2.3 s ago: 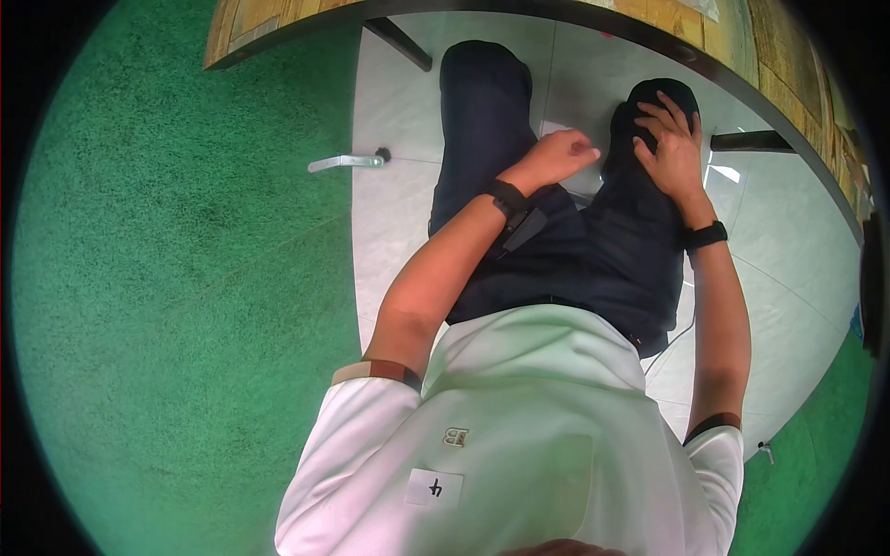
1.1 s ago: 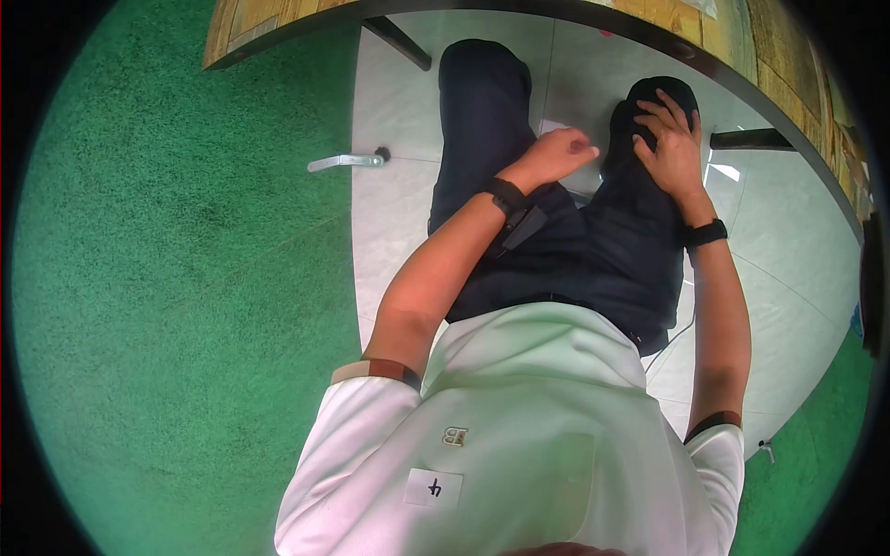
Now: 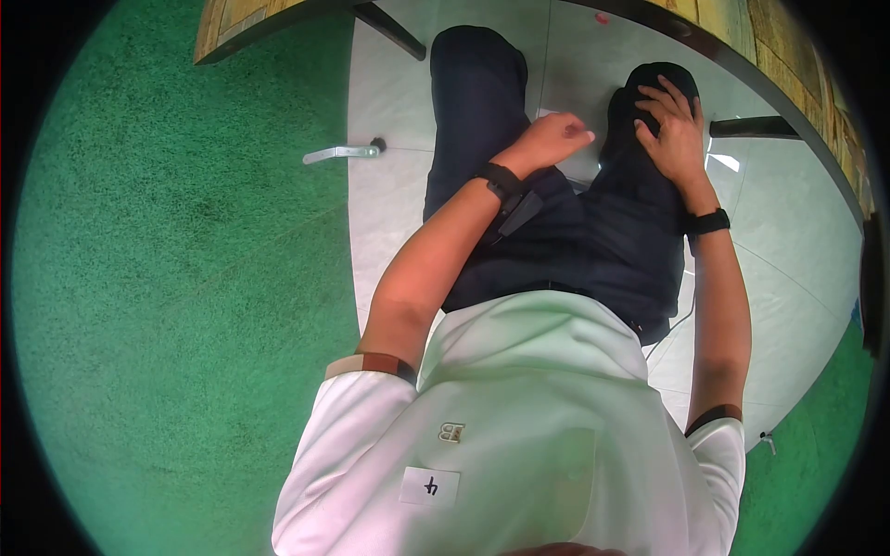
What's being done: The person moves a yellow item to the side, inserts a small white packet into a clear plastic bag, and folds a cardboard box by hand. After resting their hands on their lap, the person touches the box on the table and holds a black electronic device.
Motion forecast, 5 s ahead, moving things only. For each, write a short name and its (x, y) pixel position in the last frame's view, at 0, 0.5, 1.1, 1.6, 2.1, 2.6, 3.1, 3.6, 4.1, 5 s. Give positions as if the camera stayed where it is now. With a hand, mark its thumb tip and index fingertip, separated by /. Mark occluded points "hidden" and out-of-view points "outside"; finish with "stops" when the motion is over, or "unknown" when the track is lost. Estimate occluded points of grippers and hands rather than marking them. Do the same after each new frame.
left hand: (591, 137)/(580, 127) (592, 138)/(581, 126) (593, 135)/(575, 107) (592, 138)/(577, 139) (586, 139)/(578, 137) (589, 135)/(576, 144) (554, 76)/(592, 119) (556, 78)/(590, 119) (558, 81)/(589, 124) (560, 83)/(587, 126)

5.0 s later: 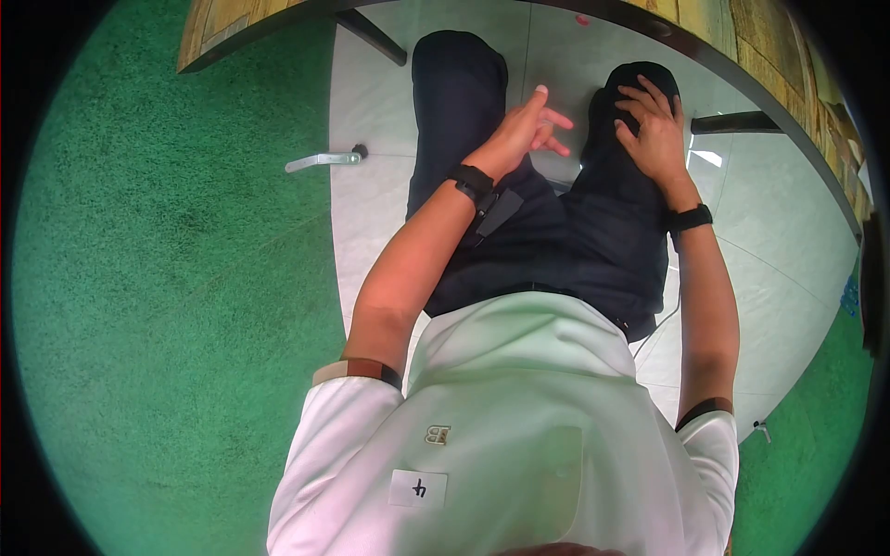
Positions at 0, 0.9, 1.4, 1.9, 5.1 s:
left hand: (540, 86)/(568, 128) (560, 109)/(567, 125) (564, 116)/(568, 128) (568, 123)/(566, 132) (569, 125)/(566, 133)

